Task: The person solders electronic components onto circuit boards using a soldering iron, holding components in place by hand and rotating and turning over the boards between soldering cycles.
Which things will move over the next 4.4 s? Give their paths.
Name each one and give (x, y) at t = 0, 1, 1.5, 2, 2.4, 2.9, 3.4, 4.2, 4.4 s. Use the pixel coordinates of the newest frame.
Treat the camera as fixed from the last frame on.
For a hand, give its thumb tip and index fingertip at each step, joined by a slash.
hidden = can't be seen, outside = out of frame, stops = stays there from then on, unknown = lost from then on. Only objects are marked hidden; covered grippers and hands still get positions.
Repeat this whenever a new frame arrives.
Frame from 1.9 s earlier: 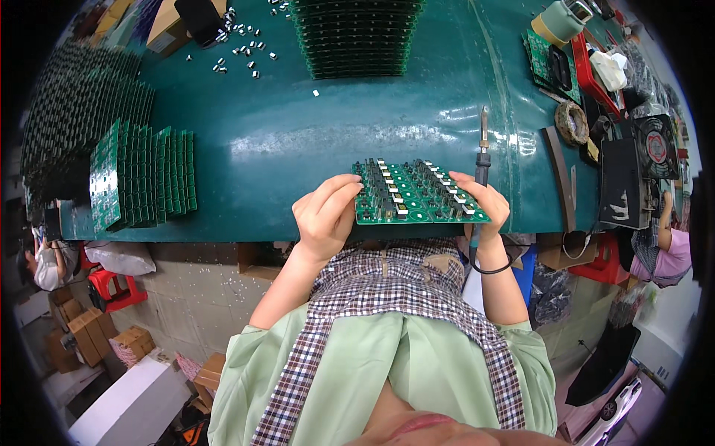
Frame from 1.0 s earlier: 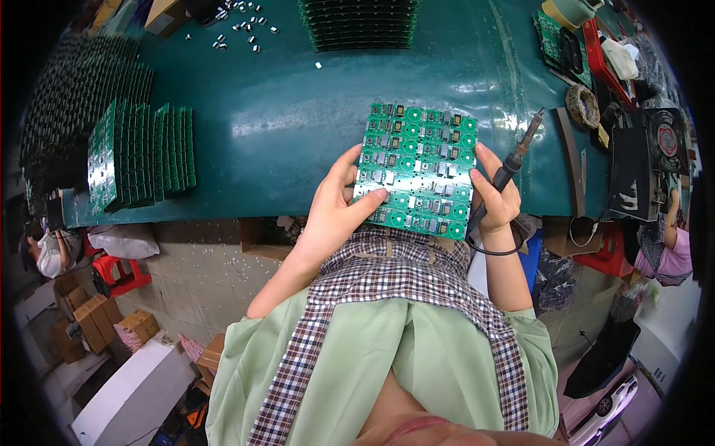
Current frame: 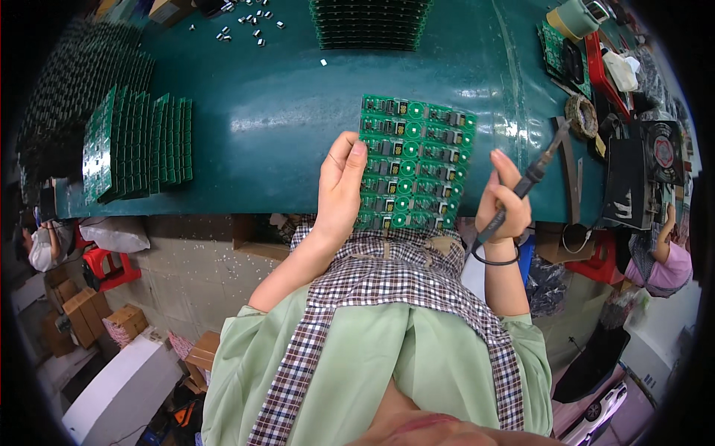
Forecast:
green circuit board panel: (414, 165) (417, 172) (419, 175) (395, 168) (390, 163) (394, 165) (399, 171) (390, 162) (390, 162)
soldering iron: (526, 183) (458, 156) (437, 147) (534, 151) (503, 162) (488, 171) (477, 170) (483, 182) (475, 188)
left hand: (360, 140)/(377, 149) (365, 146)/(382, 151) (368, 150)/(385, 153) (335, 143)/(353, 146) (329, 137)/(349, 139) (333, 139)/(353, 141) (338, 142)/(357, 146) (330, 135)/(350, 137) (329, 135)/(349, 137)
right hand: (487, 170)/(495, 177) (417, 186)/(429, 180) (419, 178)/(417, 165) (496, 154)/(505, 154) (468, 171)/(478, 168) (450, 185)/(464, 182) (440, 187)/(454, 184) (442, 196)/(458, 194) (436, 206)/(452, 205)

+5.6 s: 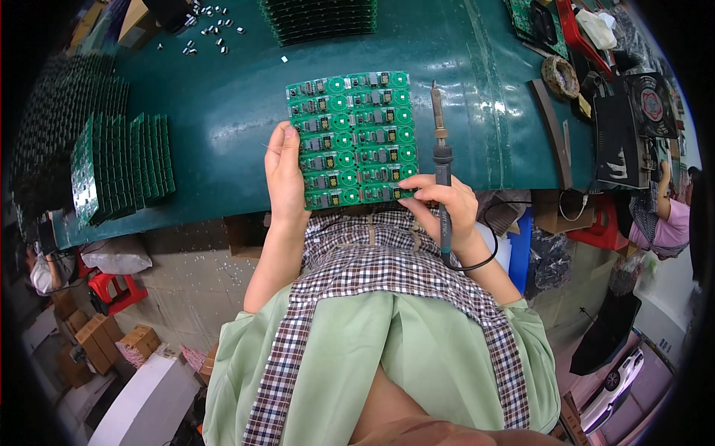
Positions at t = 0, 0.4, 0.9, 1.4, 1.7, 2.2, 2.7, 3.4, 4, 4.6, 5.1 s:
green circuit board panel: (353, 140) (357, 144) (367, 147) (368, 151) (364, 149) (380, 157) (393, 134) (385, 130) stops
soldering iron: (442, 171) (447, 170) (457, 144) (469, 148) (470, 158) (495, 166) (463, 112) (493, 138) (471, 145) (464, 147) (463, 155)
thin solder wire: (274, 152) (274, 153) (287, 152) (288, 160) (283, 157) hidden hidden hidden (320, 153) stops
left hand: (288, 126)/(308, 124) (290, 129)/(309, 125) (307, 128)/(325, 132) (305, 133)/(325, 133) (302, 133)/(322, 132) (307, 147)/(311, 130) (335, 147)/(353, 145) (348, 77)/(349, 62) (393, 113)/(393, 107) stops
right hand: (403, 199)/(420, 192) (402, 204)/(422, 192) (413, 175)/(429, 165) (418, 175)/(440, 170) (430, 172)/(442, 168) (442, 174)/(464, 176) (432, 109)/(448, 98) (498, 147)/(489, 114) (469, 143)/(472, 135) (457, 145)/(460, 135) (460, 153)/(464, 141)

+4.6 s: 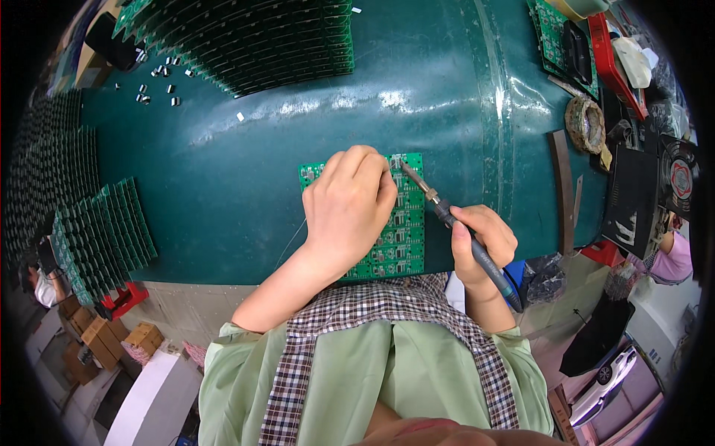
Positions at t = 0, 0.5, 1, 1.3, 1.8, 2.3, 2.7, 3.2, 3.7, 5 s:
soldering iron: (458, 225) (455, 236) (457, 240) (461, 231) (467, 238) (455, 245) (450, 252) (455, 264) (449, 268) (451, 283)
thin solder wire: (296, 233) (296, 235) (298, 241) (297, 238) (293, 263) (302, 257) (305, 253) hidden hidden (393, 223)
left hand: (381, 176)/(380, 172) (385, 178)/(382, 173) (381, 187)/(380, 177) (379, 182)/(378, 172) (379, 203)/(378, 193) (384, 195)/(384, 185) (386, 196)/(387, 185) (382, 207)/(384, 199) (388, 212)/(387, 209) (388, 227)/(388, 221)
right hand: (450, 221)/(456, 210) (453, 232)/(459, 220) (452, 232)/(456, 223) (457, 227)/(461, 217) (459, 245)/(472, 225) (452, 241)/(456, 229) (446, 248)/(451, 236) (453, 260)/(456, 248) (448, 265)/(450, 254) (448, 278)/(449, 266)

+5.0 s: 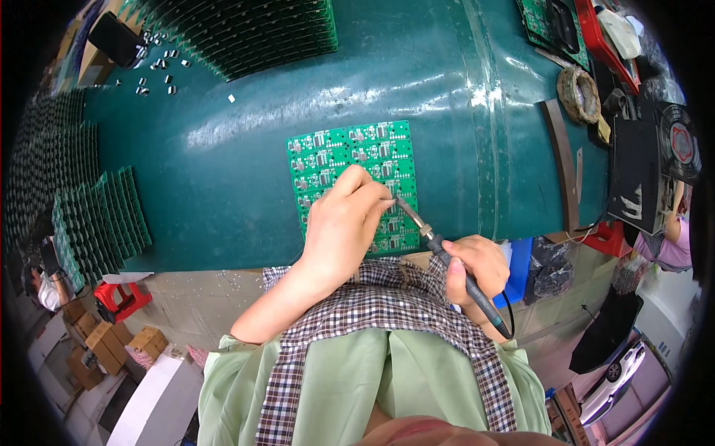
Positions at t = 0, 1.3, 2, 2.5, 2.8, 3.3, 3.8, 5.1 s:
soldering iron: (451, 261) (450, 270) (450, 282) (448, 283) (455, 292) (449, 291) (460, 294) (401, 201)
thin solder wire: (387, 200) (390, 210) (388, 221) (383, 229) (381, 233) (389, 230) (383, 240) (241, 239)
left hand: (381, 205)/(381, 198) (381, 213)/(383, 207) (380, 228)/(381, 221) (383, 228)/(381, 223) (376, 235)/(376, 230) (377, 239)/(380, 233) (368, 243)/(365, 238) (313, 149)/(310, 143)
right hand: (448, 256)/(448, 243) (446, 265)/(447, 253) (449, 277)/(449, 266) (445, 280)/(445, 268) (455, 288)/(456, 275) (448, 287)/(448, 274) (460, 292)/(464, 279) (398, 196)/(403, 183)

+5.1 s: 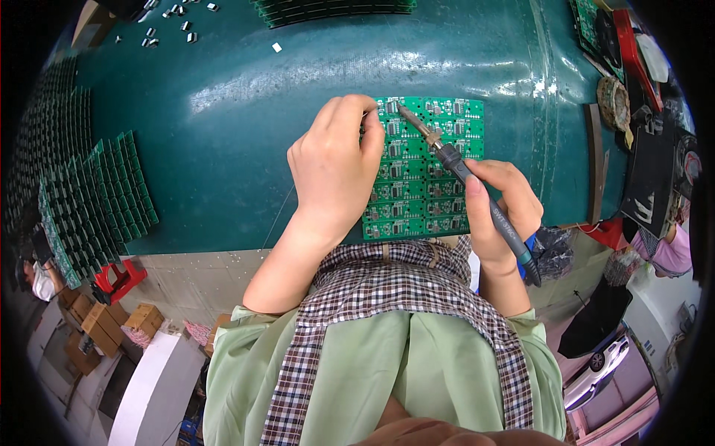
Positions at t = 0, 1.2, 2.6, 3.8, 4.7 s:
soldering iron: (468, 181) (469, 198) (462, 221) (467, 244) (457, 246)
thin solder wire: (279, 214) (288, 223) (299, 228) (381, 179) hidden
left hand: (370, 115)/(368, 108) (374, 137)/(372, 129) (380, 156)/(380, 149) (377, 179)/(378, 173) (384, 183)/(383, 173)
right hand: (464, 175)/(473, 163) (468, 197)/(476, 187) (458, 218)/(465, 205) (469, 245)/(474, 234) (455, 246)/(461, 235)

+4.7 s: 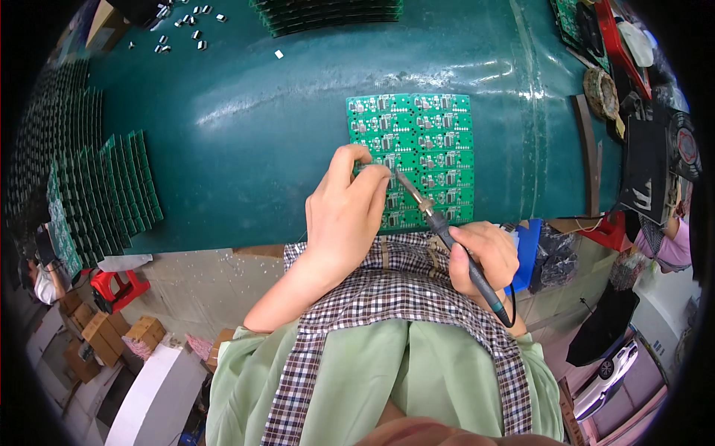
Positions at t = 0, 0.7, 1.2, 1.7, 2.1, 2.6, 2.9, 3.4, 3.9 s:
soldering iron: (452, 241) (456, 249) (462, 258) (458, 261) (453, 265) (456, 259) (456, 261) (459, 272) (453, 273)
thin solder wire: hidden (392, 186) (392, 190) (394, 198) (395, 201) (386, 197) (396, 196) (386, 210) (395, 209)
left hand: (378, 182)/(377, 172) (379, 194)/(382, 184) (377, 197)/(377, 190) (381, 206)/(385, 198) (386, 207)/(386, 198) (381, 204)/(379, 196) (385, 200)/(386, 195) (382, 214)/(384, 208) (385, 215)/(387, 209)
right hand: (451, 242)/(456, 229) (456, 248)/(458, 237) (463, 259)/(466, 246) (459, 260)/(461, 249) (456, 264)/(457, 254) (456, 257)/(458, 247) (457, 259)/(458, 250) (461, 269)/(462, 261) (453, 271)/(455, 261)

